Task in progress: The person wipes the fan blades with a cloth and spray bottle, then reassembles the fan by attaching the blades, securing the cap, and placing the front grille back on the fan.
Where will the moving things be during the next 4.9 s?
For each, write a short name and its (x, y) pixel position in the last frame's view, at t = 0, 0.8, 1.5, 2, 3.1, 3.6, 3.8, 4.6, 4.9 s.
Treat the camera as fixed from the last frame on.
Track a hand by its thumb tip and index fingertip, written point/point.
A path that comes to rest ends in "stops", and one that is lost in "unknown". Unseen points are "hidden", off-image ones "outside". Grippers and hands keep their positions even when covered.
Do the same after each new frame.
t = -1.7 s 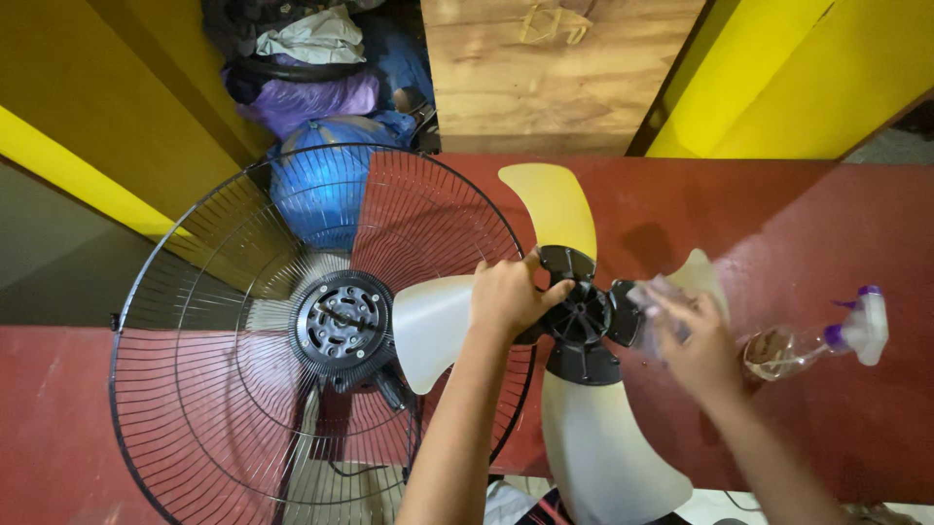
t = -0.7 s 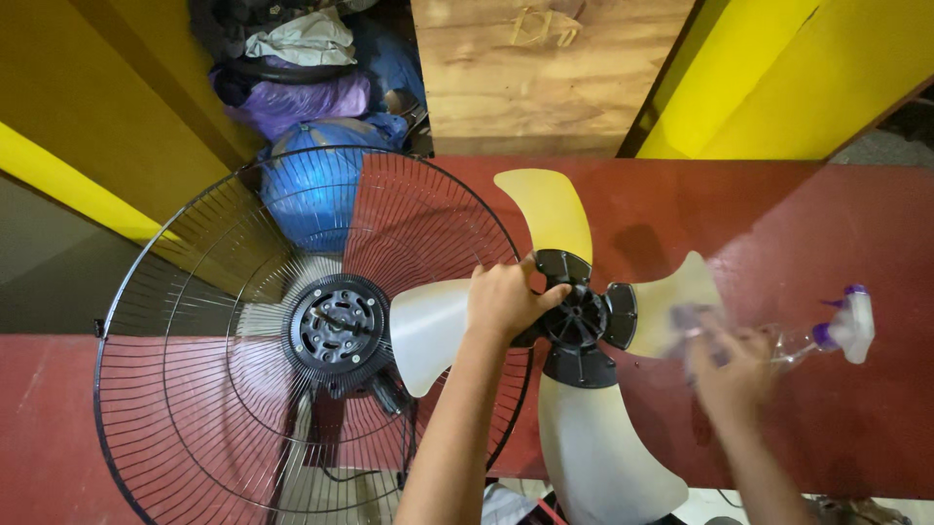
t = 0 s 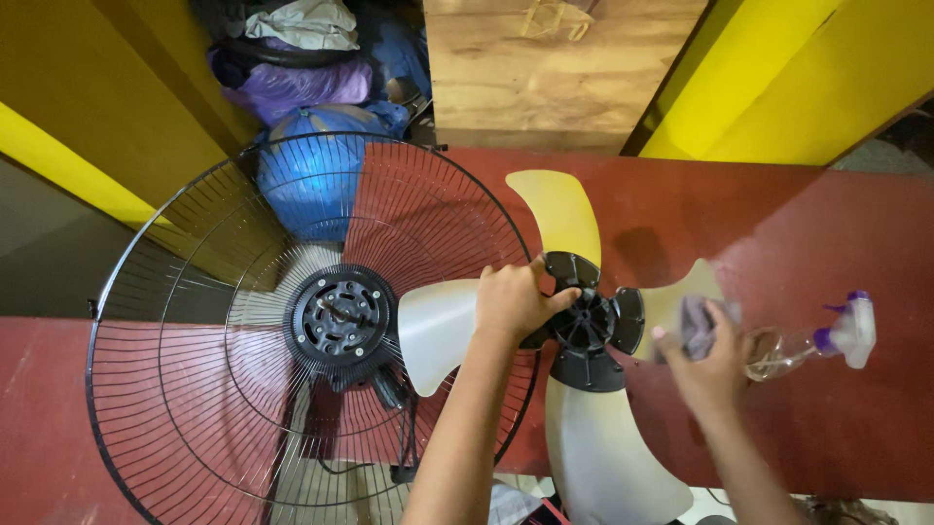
four-blade fan propeller with black hub: (582, 322) (560, 310) stops
grey-purple cloth: (703, 325) (721, 316) (638, 296) (640, 305) (664, 308) (659, 313) (706, 312) (667, 316) (686, 311)
left hand: (578, 298)/(543, 267) (557, 282)/(526, 254) (556, 282)/(522, 271) stops
right hand: (665, 333)/(711, 304) (694, 315)/(729, 302) (634, 315)/(649, 284) (639, 334)/(632, 303) (657, 337)/(658, 304) (647, 334)/(651, 312) (688, 314)/(697, 296) (661, 337)/(666, 313) (683, 320)/(688, 298)

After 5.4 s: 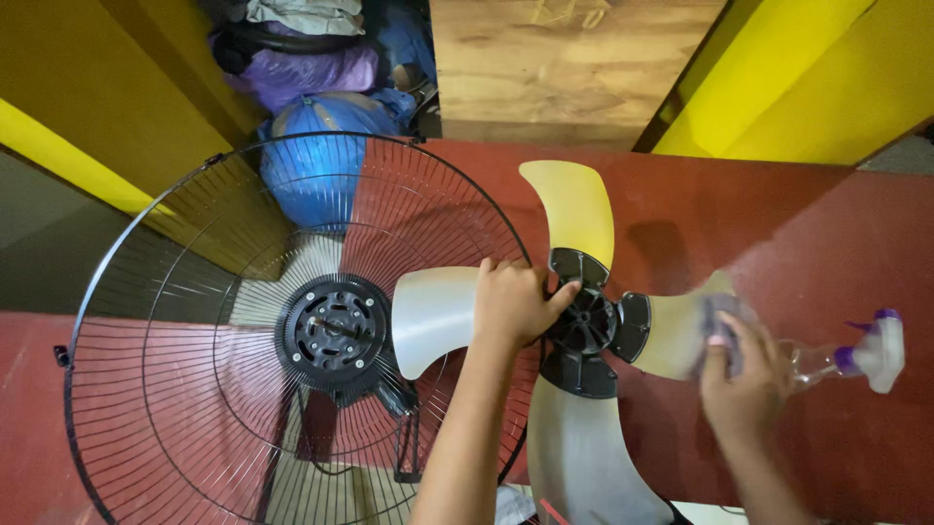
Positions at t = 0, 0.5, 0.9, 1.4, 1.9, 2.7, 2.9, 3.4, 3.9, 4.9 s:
grey-purple cloth: (727, 330) (792, 331) (657, 331) (652, 331) (660, 334) (731, 329) (679, 335) (702, 334) (712, 335) (682, 331)
right hand: (716, 338)/(723, 317) (789, 348)/(800, 327) (670, 350)/(674, 324) (653, 357)/(660, 330) (657, 357)/(652, 338) (715, 342)/(719, 308) (671, 362)/(675, 326) (689, 356)/(690, 323) (700, 356)/(700, 323) (683, 345)/(679, 318)

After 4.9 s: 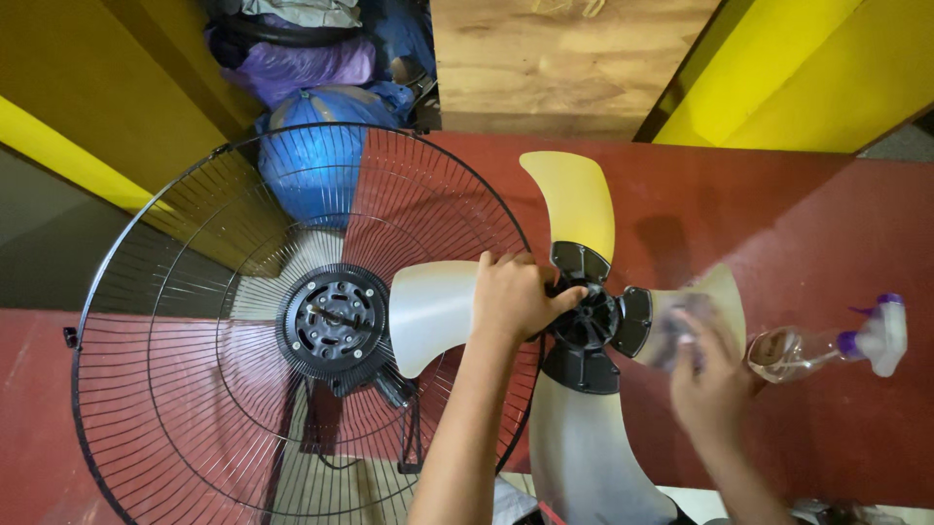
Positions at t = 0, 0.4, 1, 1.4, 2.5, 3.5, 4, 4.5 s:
four-blade fan propeller with black hub: (582, 316) (585, 320) (583, 323) (585, 326) (577, 329) (553, 318) stops
grey-purple cloth: (684, 327) (719, 329) (696, 310) (685, 310) (728, 331) (708, 361) (688, 345) (656, 326)
left hand: (584, 298)/(546, 292) (586, 302)/(550, 293) (585, 306)/(550, 295) (587, 309)/(550, 299) (577, 311)/(545, 299) (552, 304)/(518, 298) stops
right hand: (686, 340)/(682, 313) (719, 335)/(720, 307) (688, 309)/(696, 282) (678, 309)/(679, 283) (710, 331)/(718, 303) (673, 377)/(679, 341) (664, 355)/(670, 327) (632, 337)/(633, 305)

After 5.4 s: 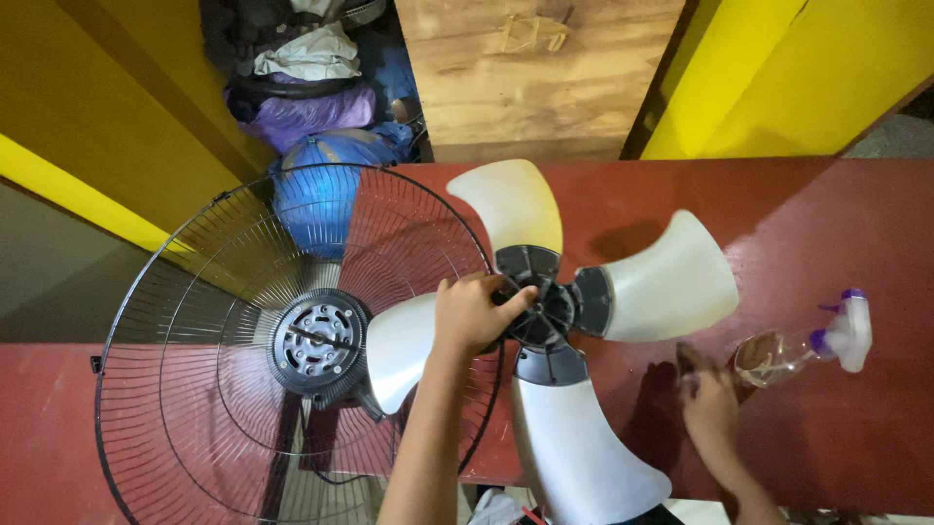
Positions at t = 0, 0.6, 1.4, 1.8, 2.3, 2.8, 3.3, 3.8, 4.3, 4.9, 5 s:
four-blade fan propeller with black hub: (539, 309) (545, 252) (462, 222) (420, 147) (423, 112) (447, 197) (441, 217) (435, 207) (424, 214) stops
grey-purple cloth: (689, 367) (624, 313) stops
left hand: (536, 294)/(508, 299) (538, 232)/(500, 250) (447, 194)/(428, 216) (160, 51)/(139, 46) (332, 173)/(340, 208) (374, 220)/(339, 230) (409, 203)/(394, 224) (421, 187)/(395, 207) (408, 192)/(393, 218) (408, 185)/(391, 213) (410, 184)/(391, 211)
right hand: (687, 378)/(688, 349) (645, 312)/(647, 290) (488, 219)/(460, 203) (427, 181)/(420, 137) (432, 123)/(438, 114) (484, 193)/(474, 206) (459, 218)/(455, 233) (455, 204)/(447, 218) (446, 208)/(443, 219) (444, 201)/(439, 218) (448, 201)/(441, 216)

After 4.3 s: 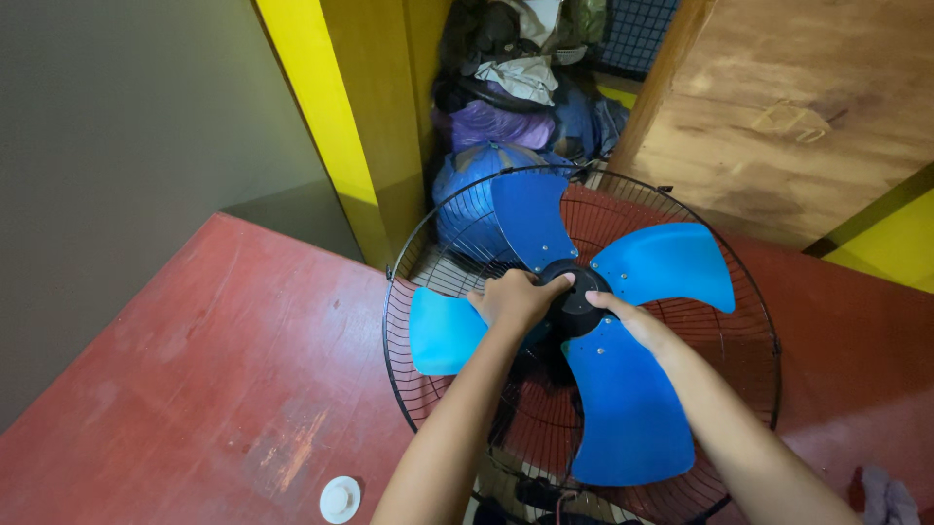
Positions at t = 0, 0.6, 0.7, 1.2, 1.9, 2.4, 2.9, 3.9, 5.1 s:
four-blade fan propeller with black hub: (572, 298) (581, 294) (583, 295) (588, 297) (584, 311) (582, 316) (580, 308) (563, 298) (581, 300)
left hand: (572, 279)/(541, 297) (579, 275)/(543, 294) (583, 275)/(543, 292) (588, 276)/(547, 293) (582, 293)/(543, 308) (577, 296)/(485, 257) (576, 295)/(483, 264) (546, 301)/(532, 274) (517, 245)/(490, 257)
right hand: (594, 295)/(580, 300) (603, 292)/(587, 304) (608, 293)/(591, 303) (611, 295)/(592, 300) (607, 305)/(606, 324) (590, 307)/(611, 264) (591, 300)/(601, 259) (562, 289)/(545, 249) (664, 331)/(682, 257)

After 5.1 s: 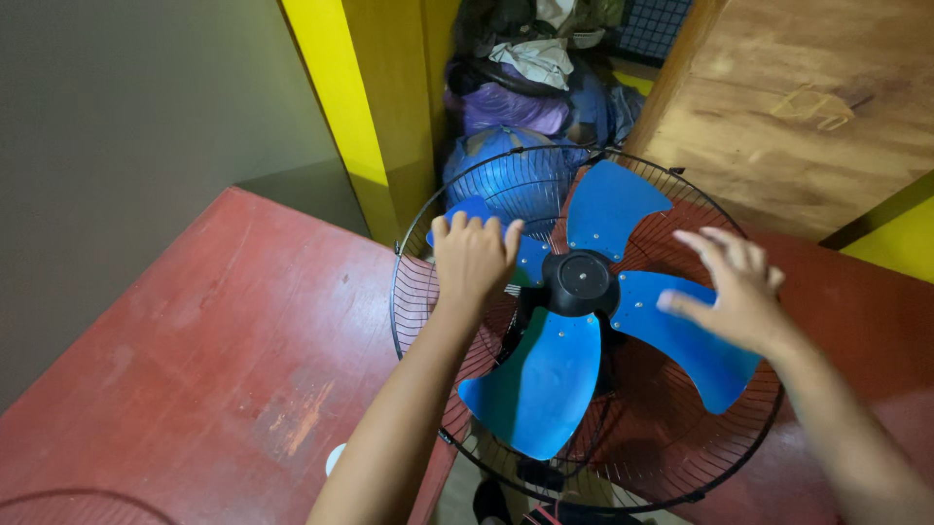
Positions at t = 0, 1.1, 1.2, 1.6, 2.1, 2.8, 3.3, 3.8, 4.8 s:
left hand: (519, 226)/(493, 238) (561, 253)/(542, 205) (559, 243)/(537, 195) (558, 241)/(529, 201) (534, 231)/(509, 185) (539, 245)/(512, 205) (551, 249)/(521, 211) (553, 253)/(521, 213) (544, 232)/(496, 237)
right hand: (662, 314)/(682, 242) (672, 376)/(678, 263) (785, 272)/(886, 206) (628, 369)/(661, 277) (745, 339)/(763, 315) (753, 304)/(840, 222) (581, 399)/(574, 320) (747, 282)/(849, 219) (661, 320)/(699, 256)

